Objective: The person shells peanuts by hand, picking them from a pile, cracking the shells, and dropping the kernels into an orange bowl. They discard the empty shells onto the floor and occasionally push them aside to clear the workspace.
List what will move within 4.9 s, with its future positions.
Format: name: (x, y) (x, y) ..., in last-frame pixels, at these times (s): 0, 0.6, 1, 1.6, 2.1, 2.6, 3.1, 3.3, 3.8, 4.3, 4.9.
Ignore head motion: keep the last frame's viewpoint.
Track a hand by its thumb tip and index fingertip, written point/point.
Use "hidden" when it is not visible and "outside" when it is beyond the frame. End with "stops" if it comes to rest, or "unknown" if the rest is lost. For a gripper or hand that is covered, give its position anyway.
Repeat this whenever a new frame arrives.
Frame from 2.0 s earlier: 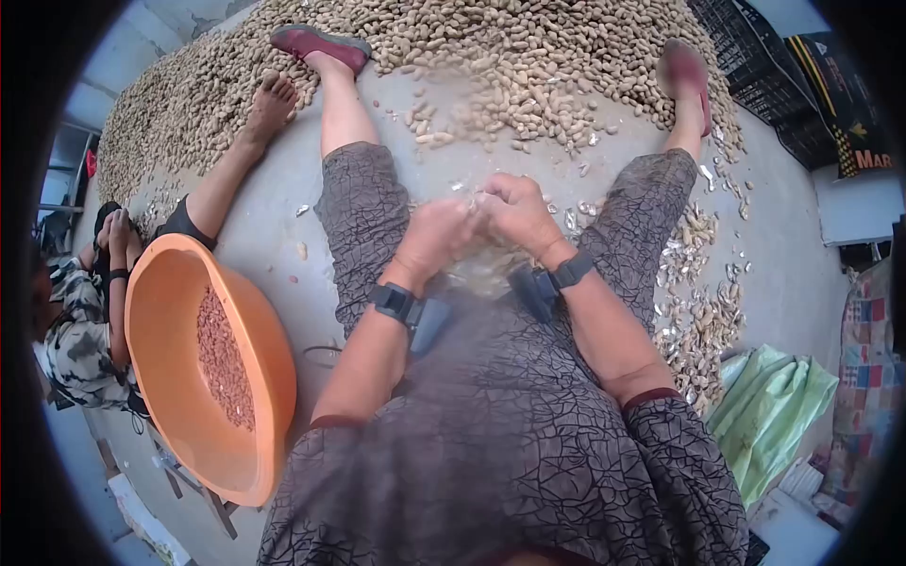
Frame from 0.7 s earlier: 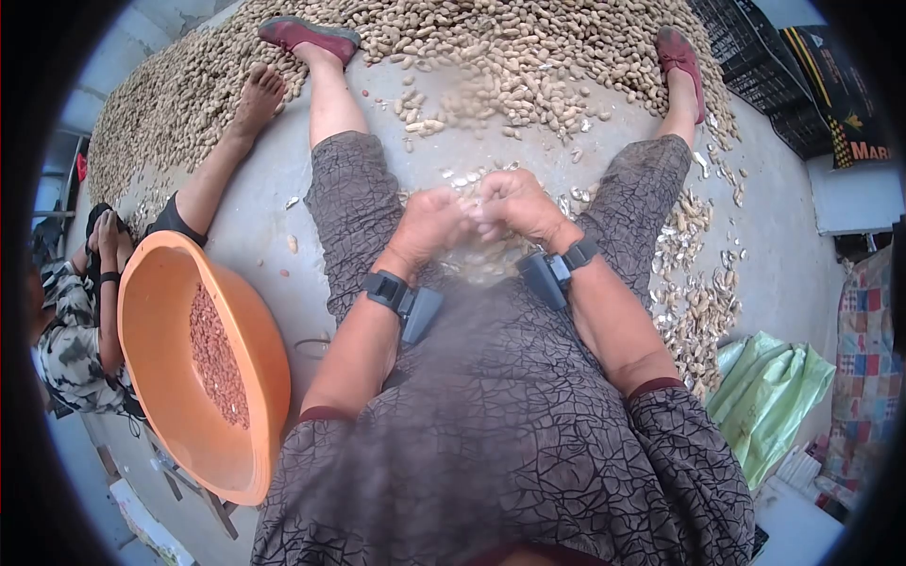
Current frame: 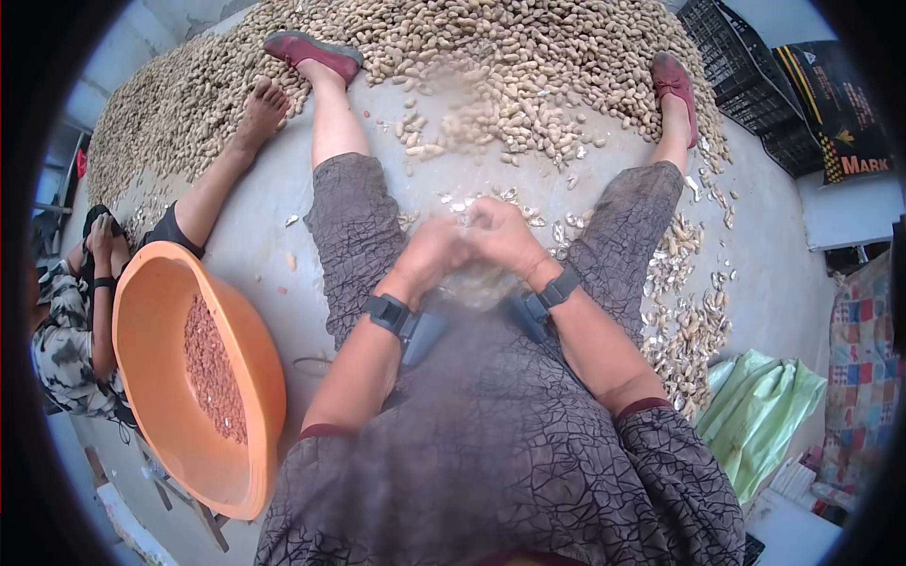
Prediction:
peanut pod: (464, 221) (473, 200) (483, 185) hidden hidden hidden hidden hidden hidden hidden hidden
peanut pod: hidden hidden hidden hidden (511, 131) (473, 155) (469, 154) (469, 157) (457, 145) (461, 146) (466, 140)
left hand: (464, 231)/(476, 231) (480, 211)/(487, 211) (479, 201)/(490, 203) (478, 200)/(489, 206) (477, 174)/(488, 176) (472, 158)/(478, 150) (471, 157)/(473, 156) (471, 159)/(470, 160) (458, 143)/(461, 140) (466, 153)/(476, 133) (465, 153)/(474, 137)
right hand: (465, 230)/(466, 226) (474, 206)/(482, 201) (482, 192)/(491, 185) (514, 134)/(521, 131) (515, 134)/(522, 136) (480, 152)/(480, 148) (475, 150)/(474, 146) (474, 153)/(473, 149) (468, 136)/(465, 134) (460, 141)/(452, 141) (458, 145)/(456, 146)

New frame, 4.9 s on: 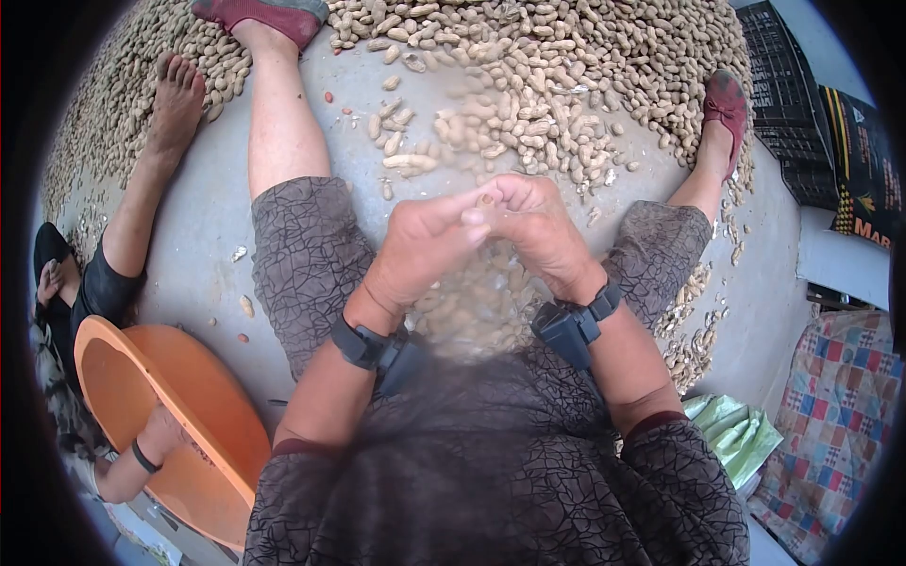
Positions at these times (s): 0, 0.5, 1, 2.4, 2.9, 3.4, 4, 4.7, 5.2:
peanut pod: (484, 202) (466, 198) (474, 200) (466, 203) (464, 204) (473, 209) (465, 222) hidden hidden
left hand: (483, 229)/(495, 192) (456, 191)/(477, 179) (467, 200)/(483, 186) (443, 185)/(473, 172) (448, 184)/(476, 194) (466, 202)/(486, 197) (465, 221)/(483, 216) (448, 200)/(462, 206) (446, 209)/(458, 201)
right hand: (473, 215)/(468, 211) (477, 196)/(467, 190) (483, 198)/(473, 202) (484, 195)/(470, 194) (479, 210)/(476, 208) (485, 212)/(490, 210) (478, 225)/(484, 223) (489, 240)/(498, 233) (532, 172)/(546, 162)

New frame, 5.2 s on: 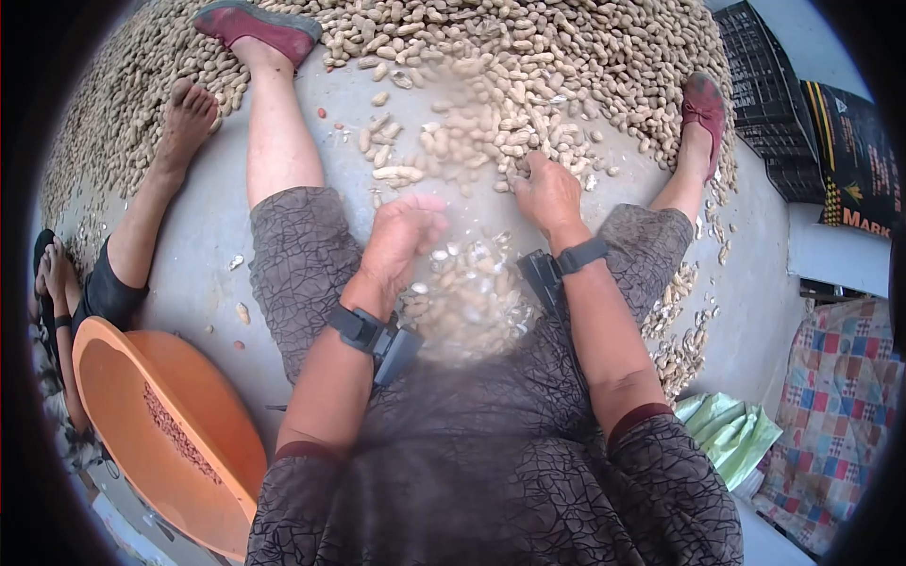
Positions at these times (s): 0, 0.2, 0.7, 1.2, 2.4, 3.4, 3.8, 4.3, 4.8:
peanut pod: hidden (520, 171) (509, 186) (476, 219) (466, 217) stops
left hand: (432, 216)/(443, 208) (434, 219)/(445, 211) (443, 215)/(458, 206) (463, 216)/(469, 212) (461, 217)/(468, 210) (459, 214)/(462, 218) (449, 209)/(456, 212) (453, 208)/(469, 211) (455, 224)/(473, 210)
right hand: (514, 179)/(526, 170) (517, 183)/(523, 176) (510, 186)/(516, 183) (476, 217)/(473, 206) (475, 213)/(467, 212) (466, 217)/(462, 218) (466, 211)/(464, 217) (468, 214)/(469, 215) (474, 216)/(473, 222)

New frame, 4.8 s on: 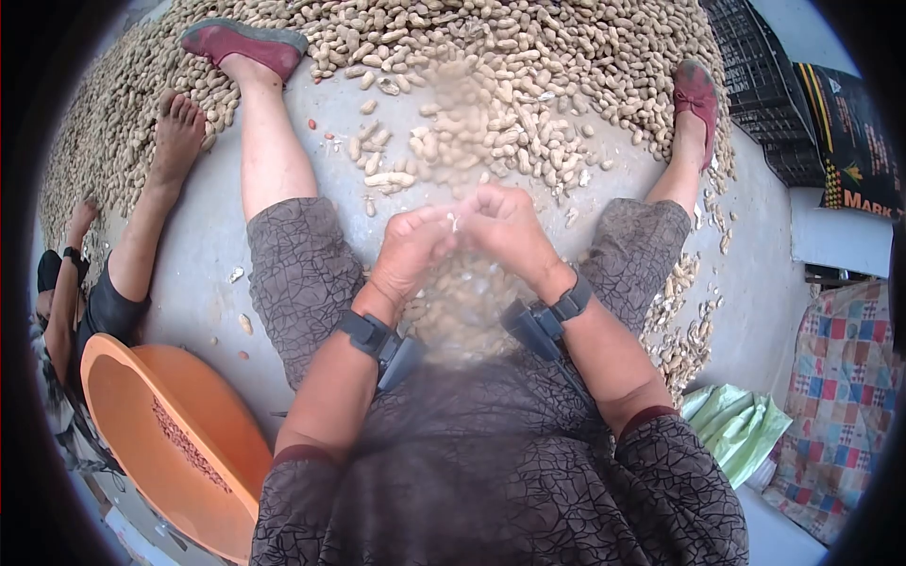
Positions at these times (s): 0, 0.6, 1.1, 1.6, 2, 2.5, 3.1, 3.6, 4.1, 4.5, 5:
peanut pod: (453, 221) (461, 245) hidden hidden hidden hidden hidden hidden hidden hidden hidden
peanut pod: hidden hidden hidden hidden (497, 173) (495, 192) (459, 214) (450, 215) (452, 219) (451, 222) (454, 228)
left hand: (445, 227)/(463, 212) (452, 246)/(470, 241) (440, 234)/(455, 239) (436, 226)/(449, 231) (431, 224)/(445, 228) (426, 219)/(441, 211) (447, 215)/(456, 212) (441, 211)/(445, 209) (445, 215)/(454, 215) (450, 225)/(460, 222) (450, 232)/(458, 235)
right hand: (463, 218)/(463, 224) (466, 248)/(465, 246) (500, 176)/(510, 173) (499, 173)/(501, 169) (502, 173)/(505, 175) (498, 192)/(507, 190) (473, 208)/(487, 205) (454, 215)/(456, 213) (455, 216)/(451, 214) (462, 221)/(455, 224) (461, 227)/(459, 232)

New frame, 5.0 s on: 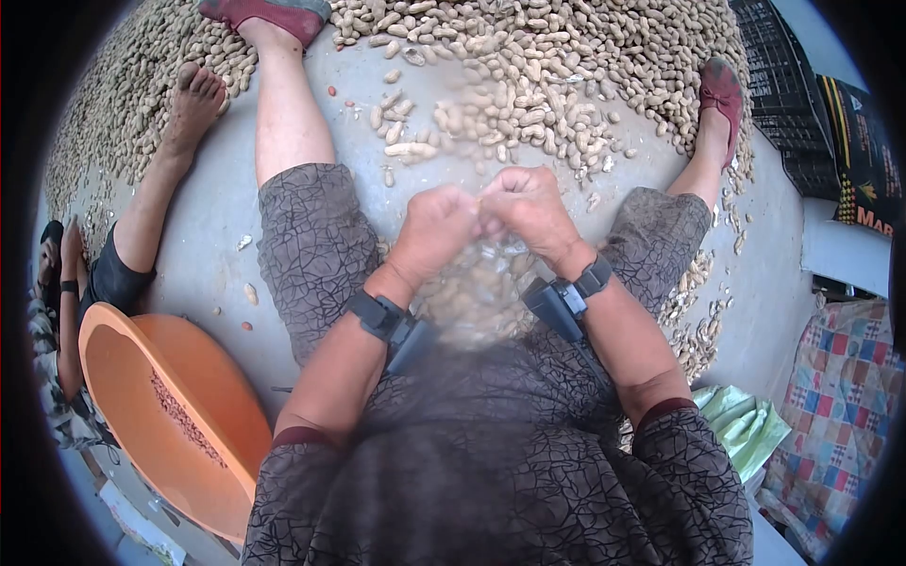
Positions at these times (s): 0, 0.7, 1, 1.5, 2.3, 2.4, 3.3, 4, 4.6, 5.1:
peanut pod: (478, 202) (469, 189) (473, 178) (469, 193) hidden hidden hidden hidden hidden hidden
peanut pod: hidden hidden hidden hidden (532, 177) (532, 177) (489, 186) (479, 186) (480, 194) (471, 194)
left hand: (473, 206)/(481, 209) (454, 180)/(462, 189) (454, 174)/(467, 157) (451, 170)/(469, 186) (450, 188)/(465, 187) (449, 187)/(465, 186) (475, 192)/(487, 178) (470, 189)/(478, 182) (471, 197)/(478, 196) (464, 195)/(469, 199)
right hand: (486, 201)/(483, 206) (478, 183)/(471, 188) (480, 174)/(472, 179) (477, 200)/(476, 190) (543, 180)/(544, 173) (543, 184)/(543, 176) (493, 185)/(487, 198) (484, 179)/(483, 185) (487, 195)/(482, 195) (481, 191)/(478, 196)

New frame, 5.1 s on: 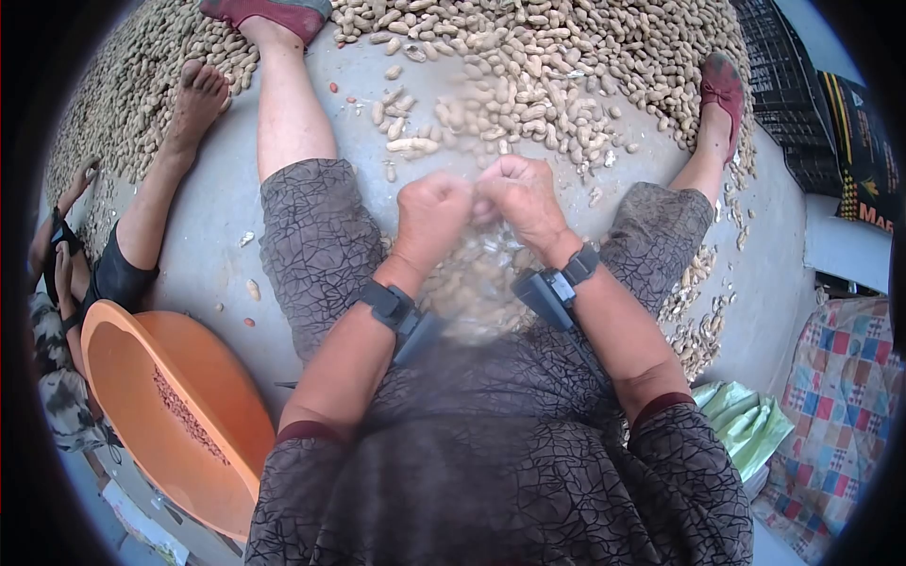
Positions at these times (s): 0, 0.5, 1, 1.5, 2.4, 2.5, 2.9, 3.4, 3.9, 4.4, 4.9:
peanut pod: hidden hidden hidden hidden hidden hidden hidden (552, 128) (498, 186) (492, 251) (485, 270)
left hand: (466, 189)/(471, 194) (454, 177)/(465, 176) (468, 183)/(484, 186) (469, 185)/(480, 187) (466, 192)/(483, 178) (464, 195)/(480, 180) (469, 203)/(480, 211) (464, 188)/(477, 199) (468, 198)/(480, 178) (476, 247)/(490, 249) (479, 275)/(495, 263)
right hand: (482, 185)/(480, 190) (488, 176)/(482, 178) (483, 182)/(474, 179) (487, 189)/(493, 187) (479, 189)/(469, 180) (479, 194)/(469, 184) (488, 209)/(490, 206) (553, 142)/(556, 143) (509, 190)/(501, 192) (504, 244)/(489, 257) (486, 285)/(464, 292)

